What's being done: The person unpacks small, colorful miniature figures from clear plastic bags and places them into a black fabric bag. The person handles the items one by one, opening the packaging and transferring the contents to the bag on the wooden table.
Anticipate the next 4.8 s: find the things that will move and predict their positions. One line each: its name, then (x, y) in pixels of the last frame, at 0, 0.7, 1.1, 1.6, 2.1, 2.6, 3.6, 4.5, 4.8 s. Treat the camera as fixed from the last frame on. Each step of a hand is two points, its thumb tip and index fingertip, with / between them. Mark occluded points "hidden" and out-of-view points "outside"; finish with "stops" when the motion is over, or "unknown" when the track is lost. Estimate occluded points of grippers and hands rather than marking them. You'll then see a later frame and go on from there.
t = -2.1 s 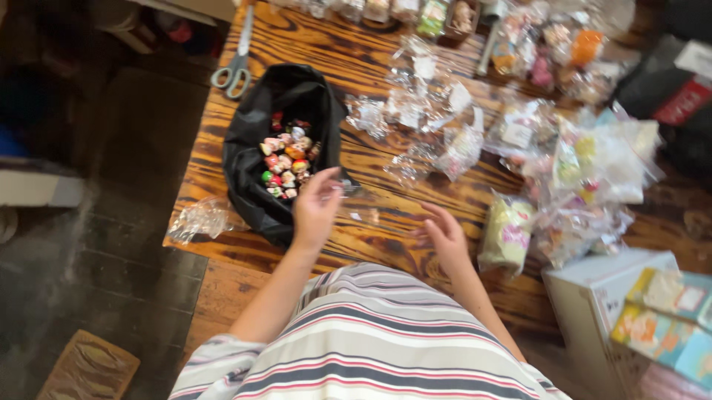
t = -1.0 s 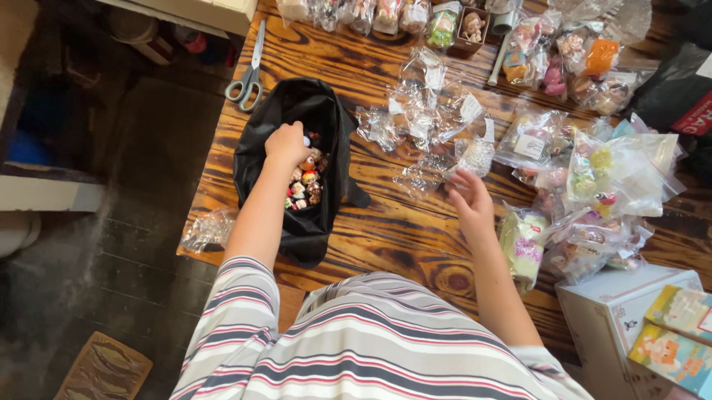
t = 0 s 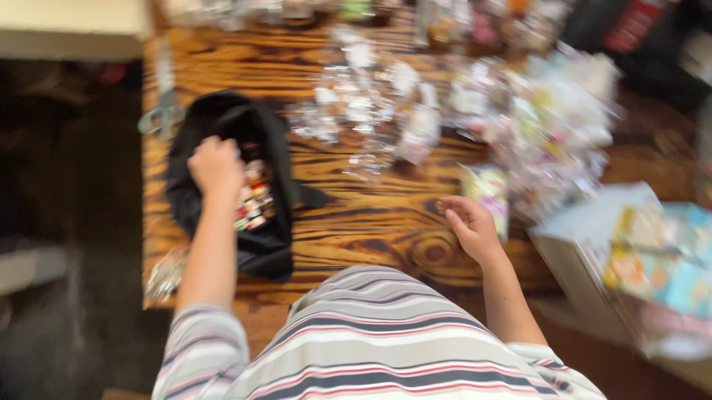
small clear bag with white label: hidden hidden (476, 242) (435, 243) (424, 250) (425, 263) (423, 219) (412, 237) (411, 237)
small brown figure: hidden hidden hidden (419, 237) (402, 248) (406, 249) (402, 215) (392, 233) (391, 233)
left hand: (233, 152)/(230, 151) (355, 196)/(355, 182) (437, 232)/(438, 210) (436, 263)/(432, 220) (413, 226)/(413, 220) (411, 229)/(409, 228) (397, 240)/(381, 203) (391, 221)/(386, 207) (382, 211)/(380, 211)
right hand: (455, 212)/(450, 202) (521, 182)/(566, 169) (467, 227)/(489, 216) (447, 231)/(446, 210) (437, 231)/(439, 222) (439, 244)/(457, 243) (437, 239)/(445, 236) (431, 219)/(434, 202) (433, 218)/(436, 199)

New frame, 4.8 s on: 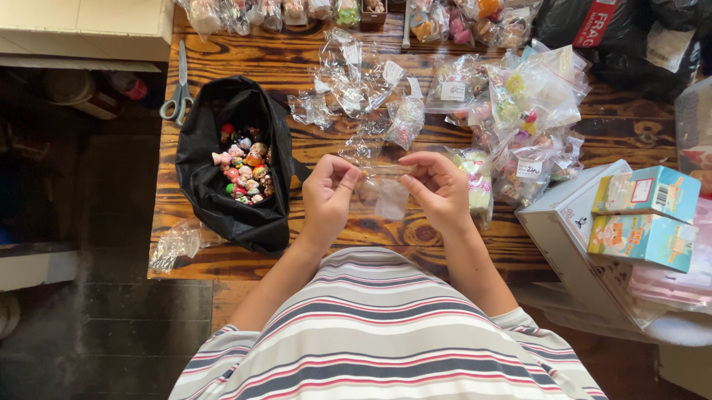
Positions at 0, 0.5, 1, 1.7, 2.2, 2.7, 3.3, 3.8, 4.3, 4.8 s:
small clear bag with white label: (383, 192) (396, 189) (382, 182) (386, 191) (384, 189) (383, 192) (381, 136) (377, 110) stops
small brown figure: (366, 192) hidden hidden hidden hidden hidden (233, 173) (246, 175) hidden hidden
clear zip bag with white sticker: hidden hidden hidden hidden hidden hidden hidden (516, 151) (495, 142) (392, 180)
round red-headed figure: hidden hidden hidden hidden hidden hidden hidden hidden (486, 147) (413, 164)
left hand: (357, 171)/(355, 172) (373, 184)/(377, 173) (369, 178)/(367, 180) (360, 178)/(352, 176) (355, 187)/(356, 176) (365, 194)/(364, 173) (243, 177)/(236, 167) (258, 178)/(248, 165) (370, 196)/(369, 190) (383, 171)/(375, 175)
right hand: (404, 179)/(406, 161) (416, 171)/(414, 155) (379, 200)/(391, 171) (407, 174)/(400, 171) (399, 168)/(394, 163) (405, 176)/(406, 169) (398, 129)/(401, 116) (506, 170)/(508, 146) (509, 143)/(519, 139) (409, 168)/(411, 161)

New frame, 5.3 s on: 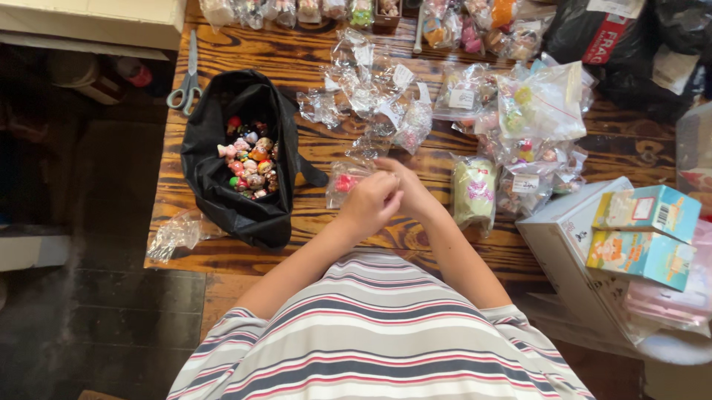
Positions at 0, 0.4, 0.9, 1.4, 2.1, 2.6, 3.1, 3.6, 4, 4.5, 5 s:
clear zip bag with white sticker: (350, 184) (385, 178) (350, 97) (369, 89) stops
small clear inner wrapper: hidden (372, 174) (449, 163) (396, 187) (383, 170) (357, 172) (282, 177) (207, 231) (305, 160) (367, 138) (356, 124)
round red-headed figure: (345, 182) (370, 173) (438, 160) (414, 163) (378, 168) (362, 172) (356, 177) (255, 149) (252, 134) stops
bubble wrap pouch: (414, 126) (414, 126) (414, 126) (414, 126) (414, 126) (414, 126) (414, 126) (414, 126) (414, 126) (414, 126) (420, 152)
left hand: (401, 194)/(392, 192) (341, 161)/(344, 164) (332, 116)/(313, 110) (395, 193)/(391, 193) (376, 187)/(379, 191) (361, 197)/(363, 203) (280, 194)/(282, 199) (215, 246)/(219, 251) (312, 168)/(307, 170) (367, 147)/(355, 141) (409, 190)/(398, 160)
right hand: (376, 192)/(376, 160) (405, 176)/(400, 161) (455, 167)/(455, 172) (397, 202)/(409, 202) (402, 179)/(397, 169) (370, 184)/(374, 166) (360, 190)/(360, 164) (259, 155)/(251, 140) (389, 170)/(385, 160) (440, 171)/(446, 147) (430, 168)/(436, 164)

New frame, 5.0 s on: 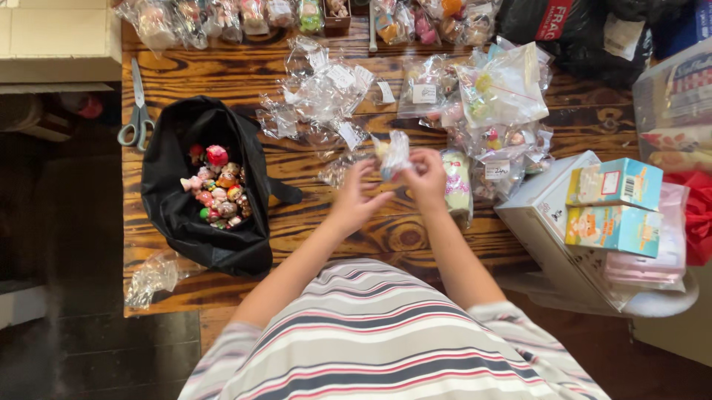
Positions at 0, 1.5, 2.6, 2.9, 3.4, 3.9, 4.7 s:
bubble wrap pouch: (393, 156) (391, 186) (276, 204) (230, 248) (192, 250) (224, 218) (128, 287)
yellow and green figure: (382, 149) (363, 166) (361, 175) (319, 173) hidden hidden (229, 201)
small red and yellow figure: hidden (356, 199) (244, 234) (204, 285) (179, 288) (223, 227) (243, 192)
left hand: (386, 195)/(372, 166) (345, 183)/(353, 151) (235, 220)/(229, 196) (188, 267)/(182, 248) (155, 272)/(142, 257) (181, 205)/(191, 192) (87, 308)/(71, 292)
right hand: (406, 169)/(411, 163) (425, 200)/(411, 192) (368, 163)/(351, 165) (316, 156)/(305, 167) (222, 195)/(221, 190) (236, 235)/(218, 202) (242, 177)/(248, 185)

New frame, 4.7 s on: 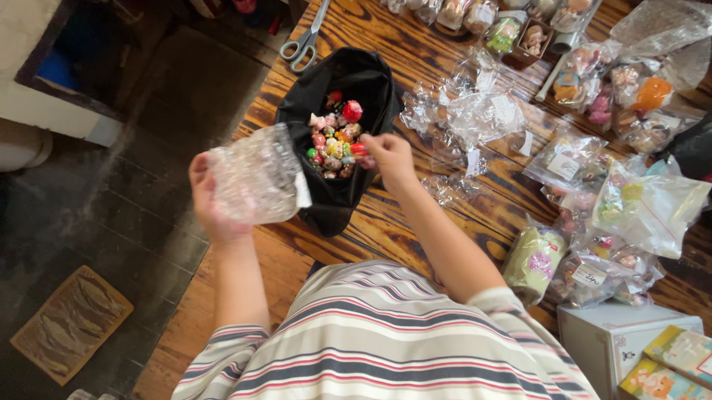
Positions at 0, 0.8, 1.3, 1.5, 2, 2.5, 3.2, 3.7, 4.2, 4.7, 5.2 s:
bubble wrap pouch: (258, 178) (476, 117) (497, 139) stops
small red and yellow figure: (358, 149) (361, 167) stops
clear zip bag with handwritten price label: (587, 278) (587, 278) (612, 278) (615, 279) (504, 267) (489, 221) (489, 224) (499, 240) (473, 172) (481, 182) (500, 203)
small clear packet of colorful figures: hidden hidden hidden hidden hidden hidden (477, 215) (497, 242) (550, 258) (544, 252) (498, 229)
left hand: (211, 175)/(206, 155) (432, 119)/(433, 93) (443, 178)/(451, 150) (458, 203)/(463, 196) (528, 248)/(513, 253) (480, 232)/(470, 232) (453, 189)/(455, 192) (477, 198)/(484, 197) (438, 140)/(439, 140) (451, 172)/(448, 162) (485, 231)/(491, 213)
right hand: (368, 136)/(366, 145) (541, 258)/(540, 252) (626, 271)/(630, 261) (636, 272)/(645, 278) (517, 259)/(531, 271) (487, 241)/(489, 231) (505, 235)/(507, 225) (525, 256)/(511, 223) (573, 276)/(558, 254) (577, 264)/(559, 250) (513, 250)/(514, 235)

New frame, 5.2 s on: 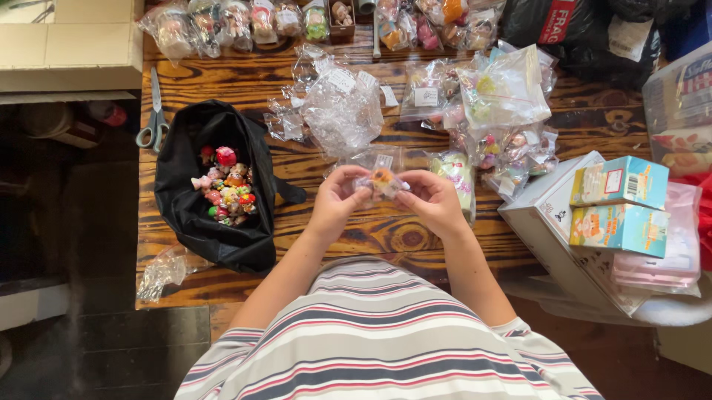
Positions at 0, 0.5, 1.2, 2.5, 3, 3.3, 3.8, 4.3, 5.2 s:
small clear packet of colorful figures: (380, 183) (382, 207) (368, 196) (362, 197) (369, 212) (364, 209) (360, 207) (369, 205) (368, 256)
left hand: (371, 191)/(368, 174) (385, 212)/(378, 202) (391, 235)/(356, 166) (371, 204)/(352, 203) (361, 221)/(355, 220) (359, 218)/(351, 214) (374, 224)/(360, 178) (367, 225)/(360, 173) (389, 250)/(373, 236)
right hand: (402, 193)/(398, 180) (383, 212)/(386, 204) (385, 213)/(391, 208) (374, 212)/(382, 205) (376, 212)/(390, 214) (375, 204)/(382, 208) (378, 209)/(374, 198) (375, 209)/(366, 200) (390, 251)/(388, 240)

